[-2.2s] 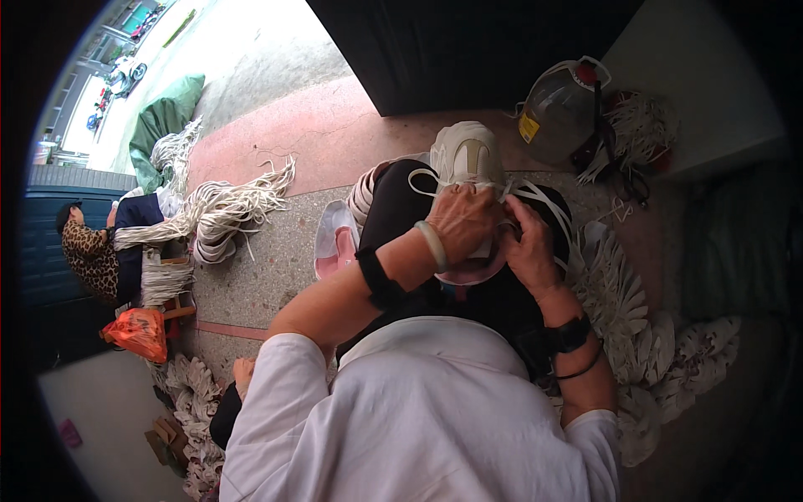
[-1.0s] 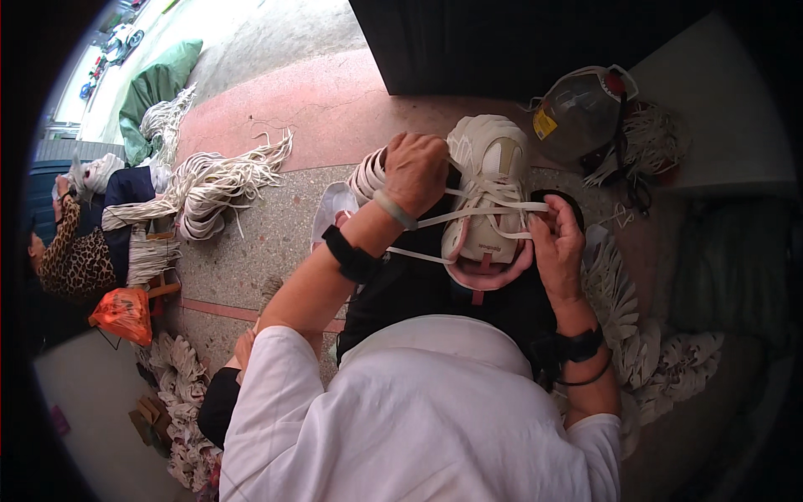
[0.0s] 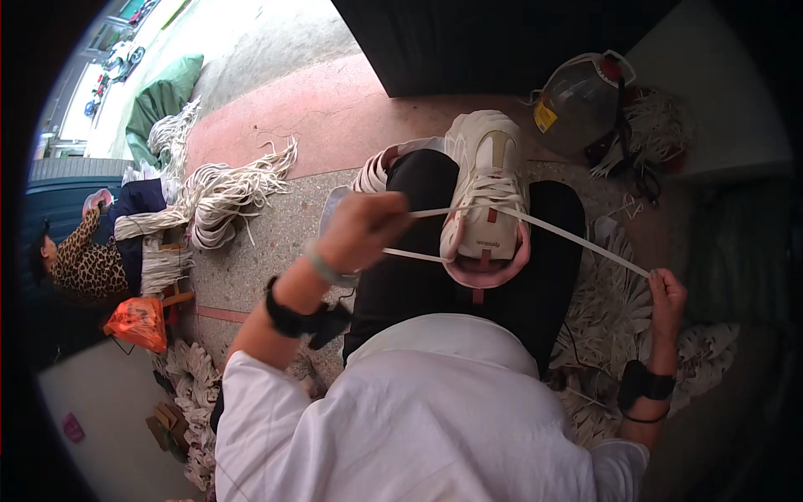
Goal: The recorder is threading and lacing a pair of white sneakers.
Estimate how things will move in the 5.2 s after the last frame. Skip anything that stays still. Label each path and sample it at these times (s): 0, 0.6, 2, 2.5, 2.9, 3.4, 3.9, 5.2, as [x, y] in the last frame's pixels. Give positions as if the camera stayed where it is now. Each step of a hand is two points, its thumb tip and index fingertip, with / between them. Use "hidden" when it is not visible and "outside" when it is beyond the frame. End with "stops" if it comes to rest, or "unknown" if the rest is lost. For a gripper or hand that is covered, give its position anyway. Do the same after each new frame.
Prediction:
white flat shoelace: [484, 206] [490, 205] [499, 192] [498, 196] [497, 196] [501, 196] [495, 196] [509, 200]
left hand: [402, 218]/[393, 226] [313, 221]/[313, 209] [437, 111]/[461, 150] [426, 178]/[457, 199] [411, 181]/[440, 204] [438, 193]/[436, 193] [457, 190]/[459, 195] [482, 201]/[484, 199]
right hand: [654, 272]/[651, 282] [692, 301]/[695, 289] [537, 192]/[534, 186] [534, 204]/[534, 201] [536, 203]/[538, 204] [538, 201]/[539, 201] [535, 216]/[538, 210] [542, 227]/[546, 215]

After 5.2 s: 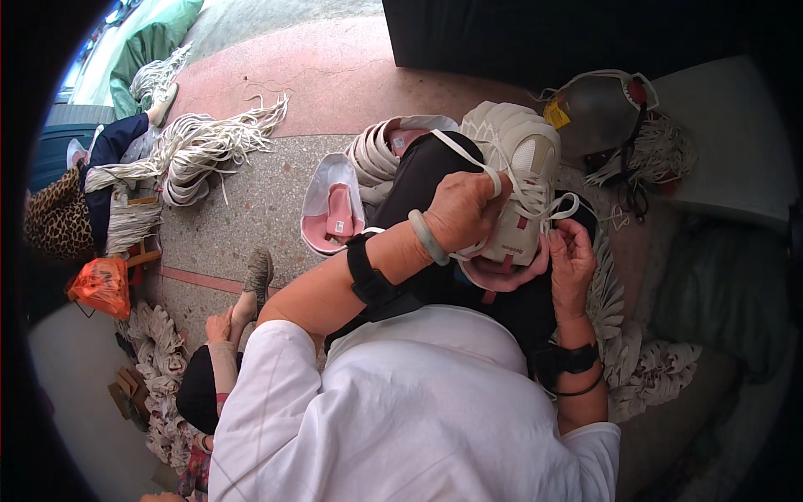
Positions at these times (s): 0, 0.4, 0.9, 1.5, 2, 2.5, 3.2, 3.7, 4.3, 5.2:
white sneaker upper with pink lining: [518, 201] [514, 202] [513, 191] [516, 204] [512, 202] [515, 202] [512, 198] [506, 165] [508, 174] [512, 179]
white flat shoelace: [527, 201] [522, 199] [508, 191] [522, 200] [515, 198] [516, 200] [511, 197] [530, 196] [572, 198] [541, 198]
left hand: [501, 198]/[505, 196] [493, 209]/[468, 187] [481, 225]/[490, 199] [478, 220]/[498, 194] [471, 172]/[486, 150] [492, 166]/[501, 182] [495, 183]/[490, 185] [518, 223]/[521, 212] [543, 229]/[545, 215] [529, 216]/[529, 201]
right hand: [553, 233]/[558, 222] [567, 234]/[573, 228] [500, 216]/[506, 211] [622, 339]/[623, 340] [559, 260]/[565, 244] [552, 253]/[555, 247] [594, 320]/[601, 309] [524, 234]/[540, 198] [553, 221]/[549, 199] [540, 226]/[535, 197]

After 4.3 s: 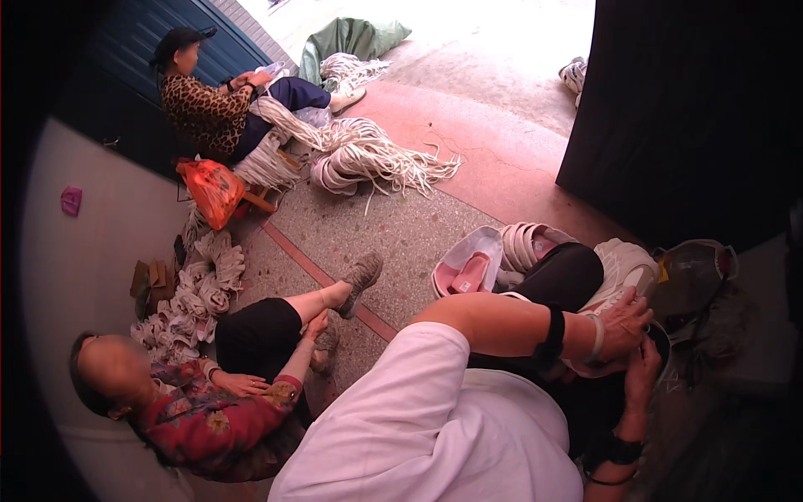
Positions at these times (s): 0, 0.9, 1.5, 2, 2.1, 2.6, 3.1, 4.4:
white sneaker upper with pink lining: [617, 295] [620, 297] [616, 310] [616, 312] [614, 310] [619, 311] [618, 312] [634, 302]
white flat shoelace: [652, 329] [632, 321] [618, 313] [608, 317] [609, 316] [616, 317] [621, 322] [641, 317]
left hand: [624, 348]/[629, 338] [620, 332]/[623, 322] [587, 312]/[597, 300] [465, 245]/[462, 237] [529, 268]/[534, 256] [592, 315]/[588, 306] [548, 310]/[538, 307] [623, 361]/[622, 357]
right hand: [633, 343]/[635, 327] [624, 343]/[628, 320] [621, 346]/[630, 340] [628, 346]/[644, 328] [621, 342]/[638, 321] [641, 332]/[630, 340] [652, 326]/[638, 327] [639, 366]/[626, 351]

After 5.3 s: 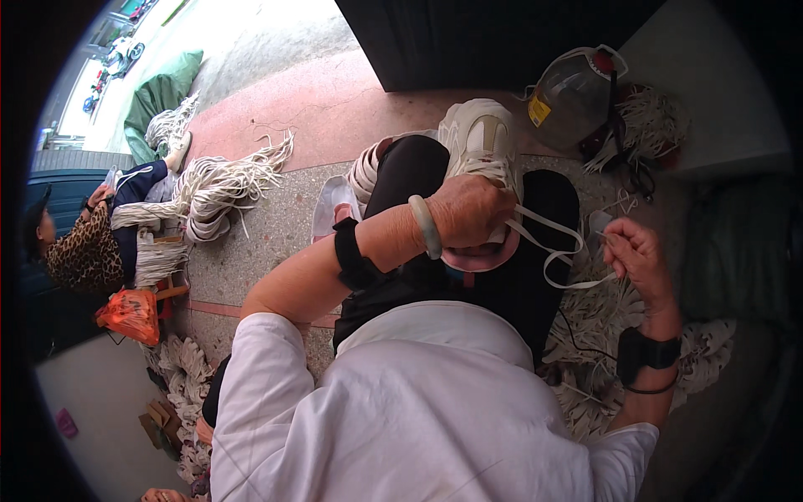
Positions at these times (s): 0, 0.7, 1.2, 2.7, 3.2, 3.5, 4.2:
white flat shoelace: [527, 216] [462, 180] [436, 188] [482, 180] stops
left hand: [500, 219]/[503, 212] [276, 35]/[292, 23] [137, 38]/[135, 41] [454, 210]/[459, 202] [462, 225]/[469, 212] [469, 201]/[474, 189] [470, 201]/[477, 190]
right hand: [609, 235]/[600, 240] [586, 218]/[581, 223] [604, 213]/[600, 214] [507, 214]/[508, 205] [497, 209]/[498, 205] [496, 203]/[496, 200] [494, 200]/[497, 196]

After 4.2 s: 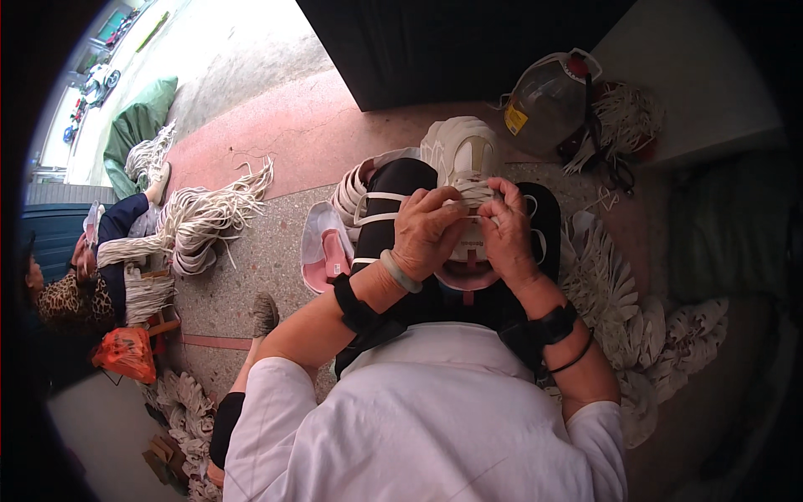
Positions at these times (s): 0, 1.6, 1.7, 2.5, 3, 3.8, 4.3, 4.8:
left hand: [460, 222]/[466, 210] [347, 150]/[343, 144] [340, 145]/[336, 140] [286, 182]/[280, 178] [273, 125]/[267, 124] [403, 196]/[400, 199] [445, 228]/[446, 222] [453, 229]/[460, 218]
right hand: [482, 217]/[485, 213] [532, 214]/[533, 212] [533, 212]/[533, 211] [552, 209]/[545, 207] [557, 207]/[555, 206] [512, 221]/[509, 201] [491, 232]/[491, 223] [487, 229]/[489, 217]

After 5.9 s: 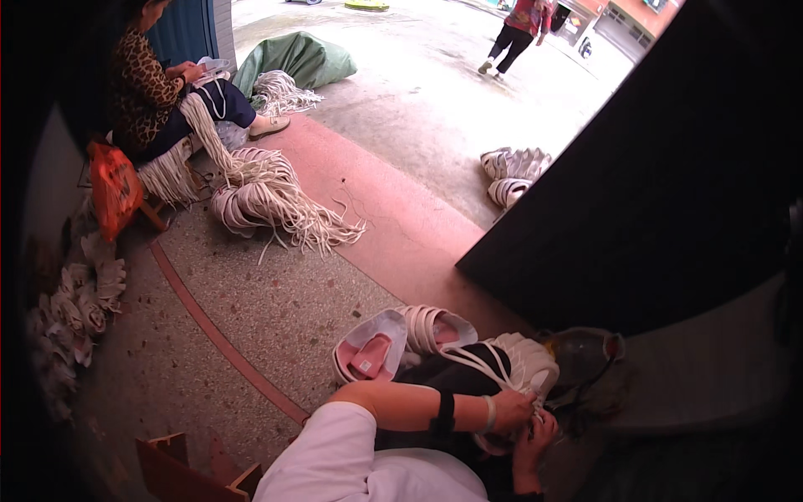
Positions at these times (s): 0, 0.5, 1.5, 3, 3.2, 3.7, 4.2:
left hand: [513, 423]/[518, 415] [533, 421]/[536, 414] [500, 403]/[507, 400] [486, 406]/[479, 396] [471, 391]/[465, 380] [478, 386]/[472, 376] [499, 397]/[514, 388]
right hand: [524, 423]/[531, 419] [532, 419]/[539, 413] [519, 413]/[524, 407] [538, 443]/[545, 442] [518, 417]/[520, 414] [537, 469]/[537, 469] [535, 499]/[539, 490]

